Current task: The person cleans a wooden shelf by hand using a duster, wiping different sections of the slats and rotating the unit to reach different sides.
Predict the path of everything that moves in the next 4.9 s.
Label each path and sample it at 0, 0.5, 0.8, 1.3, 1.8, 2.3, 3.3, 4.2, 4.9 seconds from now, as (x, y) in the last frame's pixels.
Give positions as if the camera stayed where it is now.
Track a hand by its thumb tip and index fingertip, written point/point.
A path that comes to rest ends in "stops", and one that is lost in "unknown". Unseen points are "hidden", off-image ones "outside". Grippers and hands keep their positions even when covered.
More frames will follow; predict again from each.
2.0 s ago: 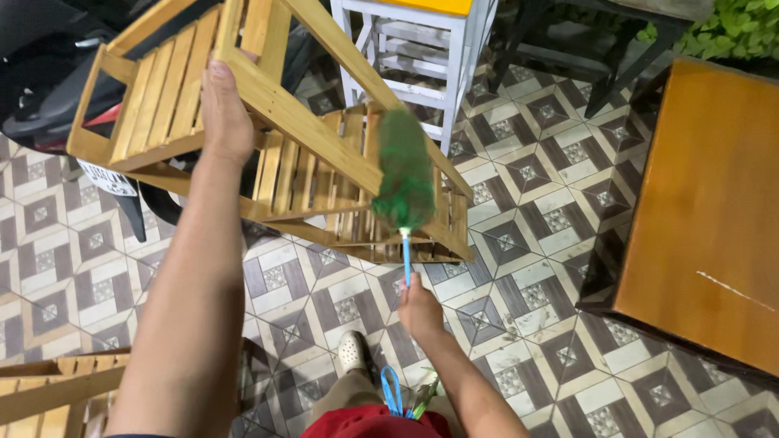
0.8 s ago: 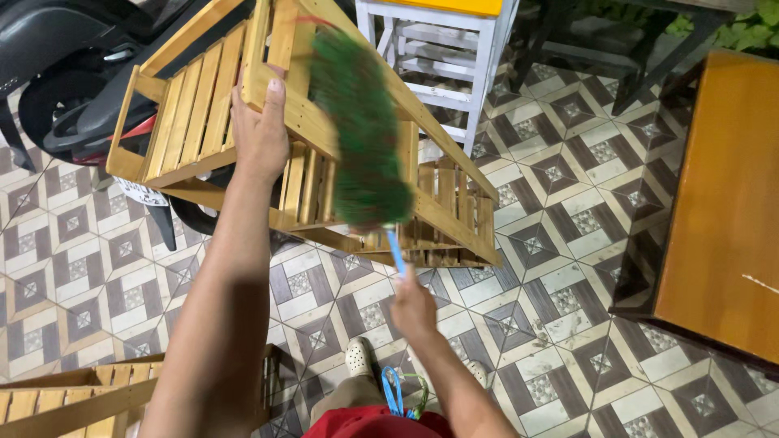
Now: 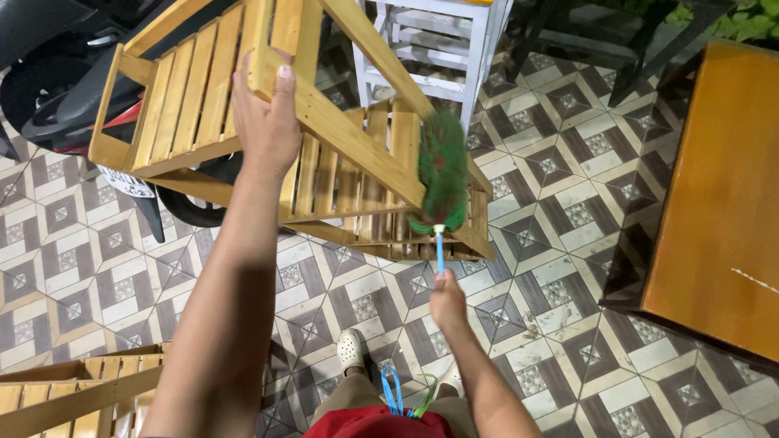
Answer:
wooden slatted shelf unit: (316, 152) (320, 156) (313, 153) (307, 152) (313, 146) (294, 144) (322, 143) (358, 149) (367, 159)
green and red duster with blue handle: (441, 185) (432, 165) (421, 146) (457, 204) (408, 82) (418, 120) (441, 150) (444, 192) (461, 221)
left hand: (287, 69)/(268, 50) (297, 72)/(289, 57) (288, 69)/(279, 54) (294, 73)/(288, 61) (318, 81)/(303, 61) (222, 76)/(224, 64) (389, 177)/(380, 160) (418, 218)/(395, 177) (402, 213)/(412, 171)
right hand: (440, 272)/(436, 275) (428, 271)/(424, 274) (422, 250)/(416, 258) (450, 261)/(444, 265) (429, 186)/(426, 177) (438, 223)/(438, 207) (435, 242)/(435, 233) (459, 280)/(455, 278) (465, 293)/(463, 294)

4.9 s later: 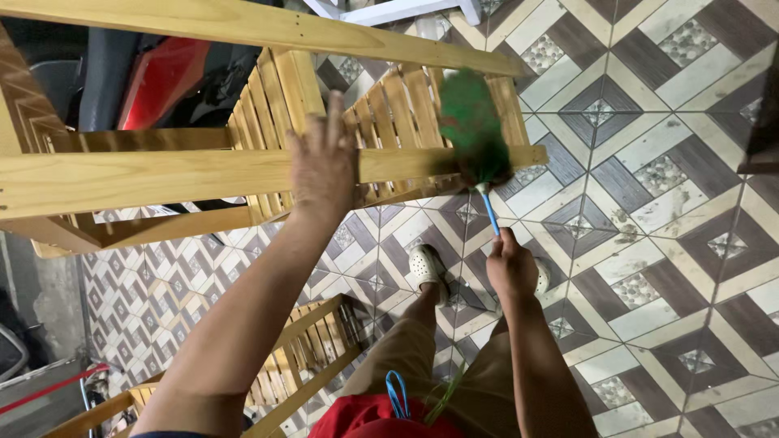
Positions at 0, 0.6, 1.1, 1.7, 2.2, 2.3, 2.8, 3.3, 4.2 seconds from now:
wooden slatted shelf unit: (274, 134) (276, 124) (249, 129) (241, 132) (250, 131) (248, 132) (252, 133) (208, 141) (80, 191)
green and red duster with blue handle: (475, 140) (486, 147) (498, 144) (475, 109) (434, 94) (448, 93) (457, 94) (249, 57) outside
left hand: (359, 180)/(347, 120) (350, 171)/(356, 149) (313, 165)/(321, 142) (302, 164)/(315, 142) (325, 165)/(335, 147) (325, 165)/(333, 149) (332, 168)/(336, 152) (344, 164)/(331, 136) (356, 242)/(341, 185)
right hand: (498, 238)/(498, 237) (500, 233)/(499, 234) (513, 223)/(516, 221) (483, 186)/(482, 182) (433, 170)/(438, 163) (455, 168)/(456, 170) (475, 169)/(476, 169) (377, 174)/(372, 152) (346, 300)/(349, 251)

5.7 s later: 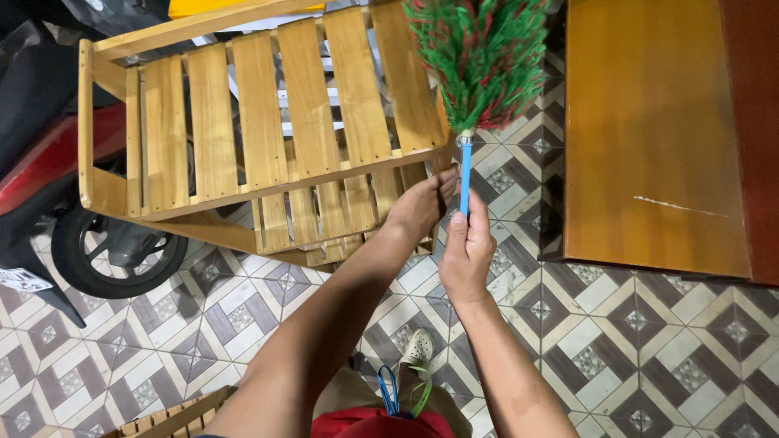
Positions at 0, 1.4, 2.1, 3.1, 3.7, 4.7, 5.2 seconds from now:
wooden slatted shelf unit: (292, 146) (338, 139) (430, 99) (511, 110) (496, 121) (450, 141) (449, 157)
green and red duster with blue handle: (477, 75) (52, 170) (282, 98) (461, 33) (429, 62) (418, 111) (414, 129)
left hand: (432, 214)/(454, 187) (170, 240)/(176, 231) (324, 215)/(329, 197) (440, 154)/(453, 138) (412, 182)/(423, 170) (407, 231)/(420, 217) (405, 235)/(418, 222)
right hand: (458, 214)/(461, 188) (204, 184)/(189, 158) (373, 46)/(366, 15) (535, 31)/(531, 0) (464, 83)/(506, 64) (434, 180)/(451, 119) (441, 179)/(462, 110)

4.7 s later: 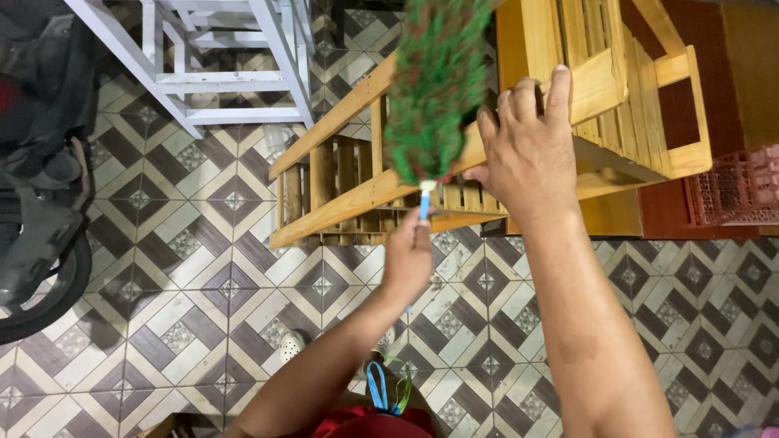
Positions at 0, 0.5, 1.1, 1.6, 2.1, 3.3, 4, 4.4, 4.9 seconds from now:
wooden slatted shelf unit: (493, 134) (490, 150) (493, 154) (466, 146) (453, 148) (446, 146) (436, 132) stops
green and red duster with blue handle: (435, 100) (428, 119) (383, 146) (390, 145) (358, 157) (320, 147) (289, 163) (287, 177) (311, 128)
left hand: (428, 228)/(440, 212) (424, 232)/(435, 217) (400, 255)/(410, 242) (388, 263)/(395, 248) (358, 256)/(364, 247) (323, 210)/(328, 210) (281, 220)/(283, 224) (262, 238)/(267, 243) (296, 201)/(305, 202)
right hand: (472, 174)/(496, 111) (477, 173)/(507, 102) (489, 175)/(510, 109) (491, 172)/(511, 112) (466, 177)/(506, 116) (434, 176)/(464, 118) (431, 170)/(463, 116) stops

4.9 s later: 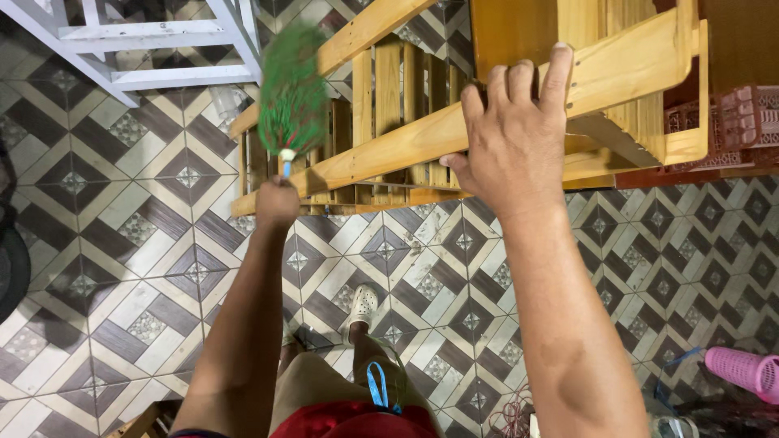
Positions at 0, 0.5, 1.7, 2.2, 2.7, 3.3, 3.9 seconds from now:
wooden slatted shelf unit: (453, 116) (482, 108) (293, 138) (155, 150) (232, 196) (391, 100) outside
green and red duster with blue handle: (292, 103) (248, 65) outside outside outside hidden outside
left hand: (283, 187)/(292, 187) (263, 181)/(267, 174) outside outside outside outside outside
right hand: (450, 158)/(491, 96) (382, 159)/(413, 92) (381, 194)/(368, 184) (323, 278)/(311, 232) (530, 78)/(497, 70) (743, 26)/(619, 8) outside

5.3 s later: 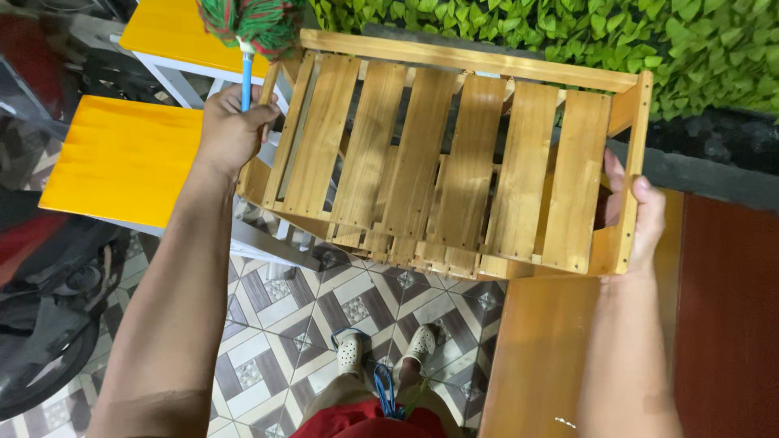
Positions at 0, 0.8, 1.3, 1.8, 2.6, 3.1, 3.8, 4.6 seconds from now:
wooden slatted shelf unit: (432, 176) (403, 158) (365, 136) (396, 158) stops
green and red duster with blue handle: (250, 27) (236, 34) (148, 21) (185, 25) (159, 203) (15, 359) outside outside
left hand: (275, 108)/(274, 104) (267, 100)/(257, 96) (197, 69)/(187, 65) (180, 80)/(179, 93) (224, 319)/(236, 317) outside outside outside
right hand: (642, 179)/(605, 153) (545, 158)/(571, 121) (516, 133)/(530, 104) (524, 139)/(564, 105) (198, 302)/(193, 291) outside/(72, 435) outside outside

